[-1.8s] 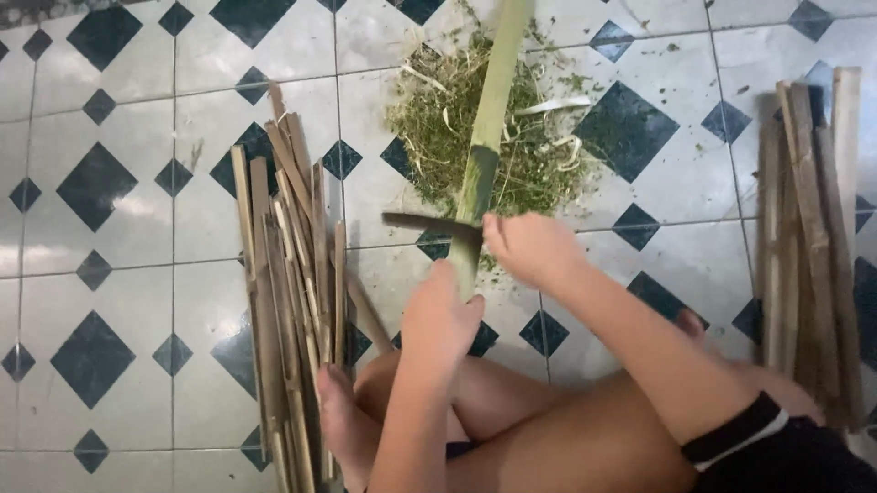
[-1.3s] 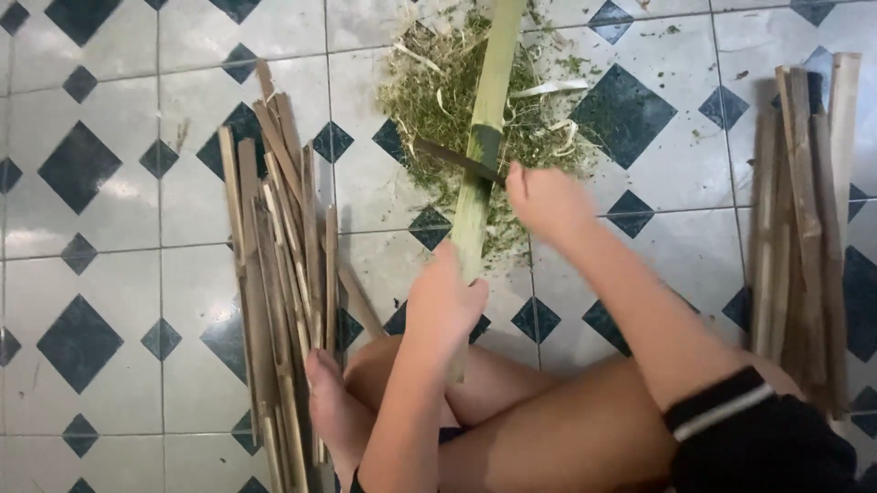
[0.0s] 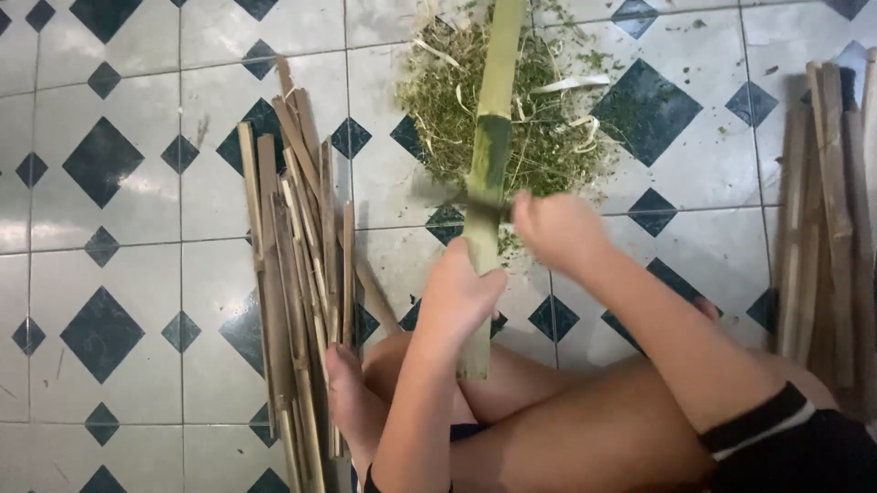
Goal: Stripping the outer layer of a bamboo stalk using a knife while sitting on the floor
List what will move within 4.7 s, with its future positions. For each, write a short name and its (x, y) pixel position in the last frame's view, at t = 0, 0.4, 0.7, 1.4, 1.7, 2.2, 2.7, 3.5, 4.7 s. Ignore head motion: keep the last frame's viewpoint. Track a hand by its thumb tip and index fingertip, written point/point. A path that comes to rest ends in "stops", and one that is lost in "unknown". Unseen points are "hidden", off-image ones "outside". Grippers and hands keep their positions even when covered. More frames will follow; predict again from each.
dark-bladed knife: (480, 204) (485, 193) (490, 166) (494, 165) (500, 155) (485, 191) (466, 219) (494, 170) (482, 190)
left hand: (493, 273)/(469, 251) (496, 276)/(474, 243) (496, 276)/(468, 247) (496, 271)/(479, 237) (501, 276)/(487, 256) (501, 276)/(491, 266) (503, 268)/(479, 254) (500, 271)/(485, 259) (489, 270)/(459, 246)
right hand: (523, 188)/(534, 239) (525, 187)/(546, 225) (540, 165)/(550, 210) (539, 161)/(549, 208) (538, 158)/(552, 198) (524, 175)/(544, 224) (506, 196)/(528, 236) (540, 166)/(552, 218) (516, 182)/(533, 227)

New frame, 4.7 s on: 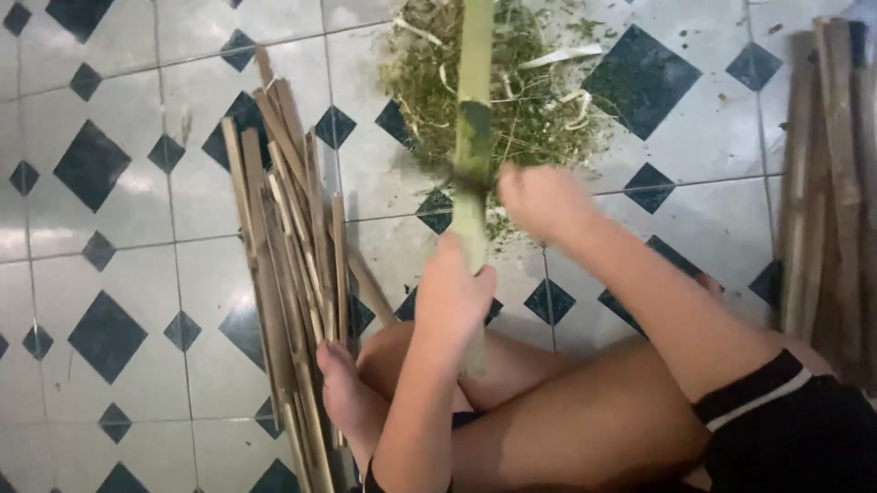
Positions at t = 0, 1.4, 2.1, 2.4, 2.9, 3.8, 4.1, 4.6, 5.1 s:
dark-bladed knife: (470, 182) (483, 138) (465, 190) (461, 199) (470, 193) (477, 187) (476, 183) (461, 201) (475, 180)
left hand: (479, 265)/(449, 240) (486, 275)/(466, 264) (491, 279)/(465, 266) (493, 272)/(479, 269) (488, 271)/(459, 241) (486, 274)/(479, 257) (487, 280)/(474, 256) (484, 278)/(458, 249) (479, 273)/(468, 262)
right hand: (505, 172)/(525, 217) (525, 137)/(547, 188) (513, 173)/(532, 231) (506, 180)/(530, 233) (515, 175)/(540, 226) (527, 165)/(543, 219) (521, 172)/(546, 222) (513, 194)/(535, 238) (514, 165)/(534, 202)

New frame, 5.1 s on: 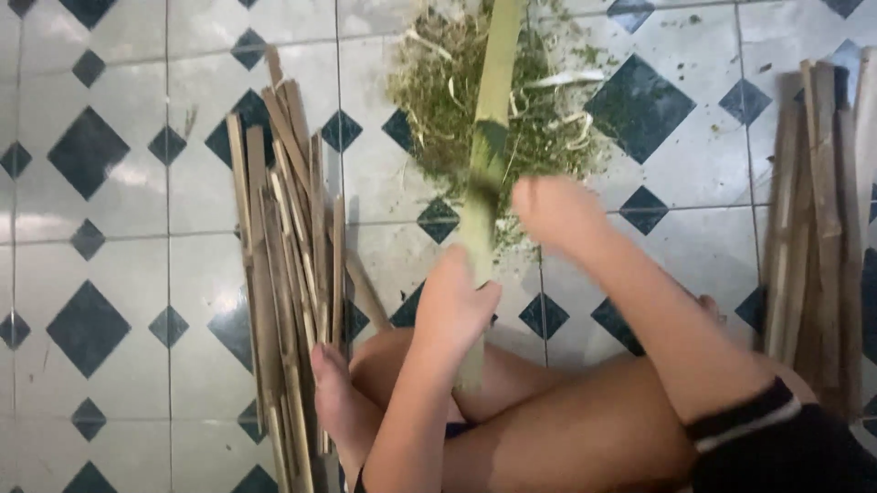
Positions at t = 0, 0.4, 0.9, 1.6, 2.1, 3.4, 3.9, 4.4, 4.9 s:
dark-bladed knife: (482, 189) (473, 200) (482, 168) (484, 174) (467, 202) (492, 157) (501, 154) (495, 159) (487, 167)
left hand: (482, 279)/(472, 268) (480, 285)/(471, 272) (483, 283)/(469, 269) (499, 298)/(486, 295) (501, 301)/(479, 292) (496, 300)/(480, 281) (493, 293)/(475, 271) (486, 299)/(477, 286) (495, 311)/(479, 291)
right hand: (522, 177)/(538, 214) (519, 192)/(529, 239) (532, 169)/(534, 220) (530, 163)/(541, 210) (516, 196)/(545, 231) (537, 162)/(547, 210) (546, 156)/(558, 201) (538, 152)/(551, 200) (536, 162)/(553, 202)

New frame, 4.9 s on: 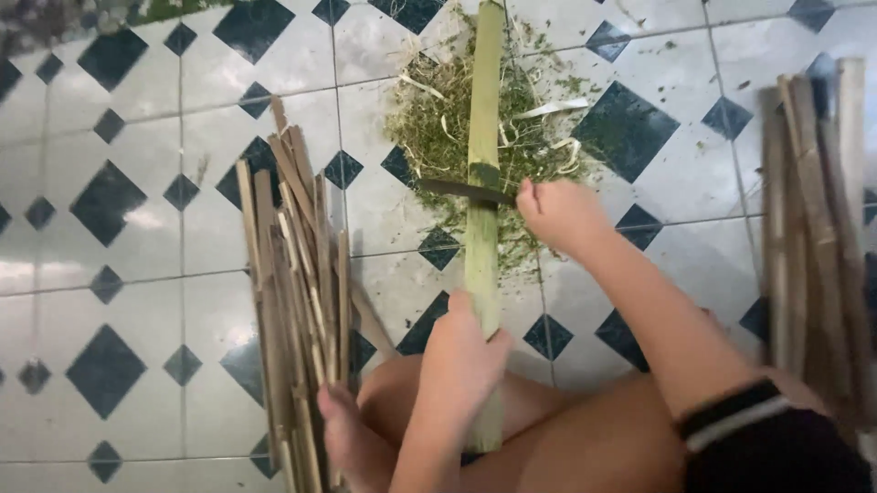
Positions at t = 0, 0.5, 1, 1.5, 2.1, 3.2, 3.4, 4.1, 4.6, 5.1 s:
dark-bladed knife: (481, 193) (463, 223) (477, 207) (493, 180) (476, 211) (483, 192) (490, 181) (475, 209) (491, 183) (483, 183)
right hand: (528, 186)/(549, 223) (509, 214)/(537, 244) (526, 206)/(543, 237) (538, 181)/(549, 225) (518, 200)/(534, 234) (526, 191)/(541, 233) (532, 178)/(548, 224) (521, 199)/(544, 237) (532, 186)/(552, 221) (527, 173)/(546, 218)

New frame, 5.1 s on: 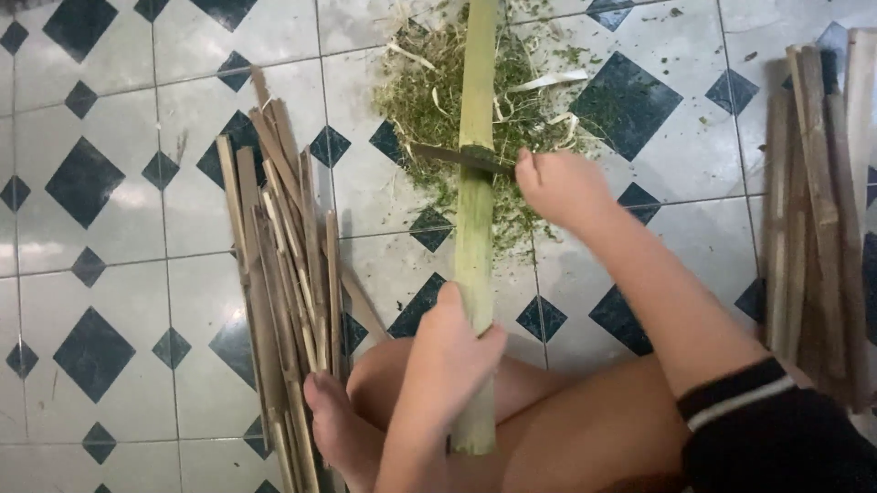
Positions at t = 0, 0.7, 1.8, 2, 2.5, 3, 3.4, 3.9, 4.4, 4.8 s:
dark-bladed knife: (478, 163) (464, 194) (454, 198) (483, 163) (472, 159) (475, 158) (444, 207) (472, 170) (479, 158) (446, 201)
left hand: (488, 328)/(473, 309) (489, 326)/(479, 307) (478, 323)/(471, 303) (466, 318)/(465, 307) (482, 323)/(468, 292) (487, 325)/(469, 304) (485, 328)/(468, 310) (486, 327)/(466, 304) stops
right hand: (525, 151)/(545, 198) (512, 189)/(541, 224) (501, 181)/(516, 230) (525, 167)/(540, 218) (519, 156)/(534, 203) (524, 151)/(548, 192) (492, 202)/(516, 228) (519, 169)/(535, 217) (523, 150)/(534, 198) (494, 196)/(523, 232)

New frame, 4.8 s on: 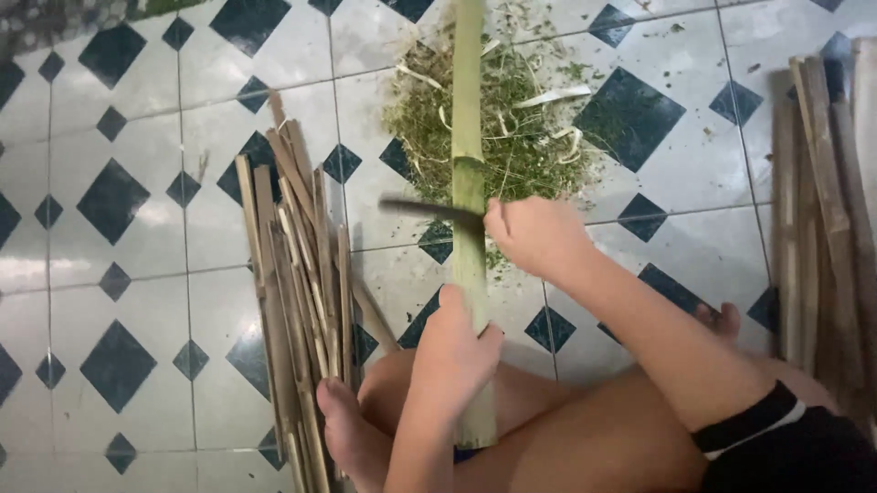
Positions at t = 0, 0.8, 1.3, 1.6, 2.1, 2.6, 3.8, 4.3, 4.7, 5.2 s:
green split bamboo stalk: (469, 219) (467, 222) (469, 221) (469, 222) (474, 220) (478, 222) (478, 216) (470, 220) (471, 219) (543, 159)
dark-bladed knife: (449, 214) (460, 208) (476, 177) (473, 187) (482, 171) (475, 174) (479, 168) (491, 159) (497, 157) (635, 69)
left hand: (486, 331)/(471, 315) (485, 336)/(479, 312) (492, 335)/(479, 314) (495, 336)/(478, 318) (496, 332)/(476, 323) (502, 340)/(476, 319) (499, 329)/(477, 313) (504, 327)/(495, 299) (496, 330)/(492, 297) (512, 316)/(495, 296)
right hand: (496, 208)/(525, 243) (506, 198)/(535, 233) (523, 170)/(539, 217) (516, 182)/(540, 223) (527, 167)/(552, 206) (522, 168)/(540, 212) (523, 175)/(541, 215) (534, 160)/(546, 195) (536, 152)/(557, 198) (586, 125)/(557, 131)

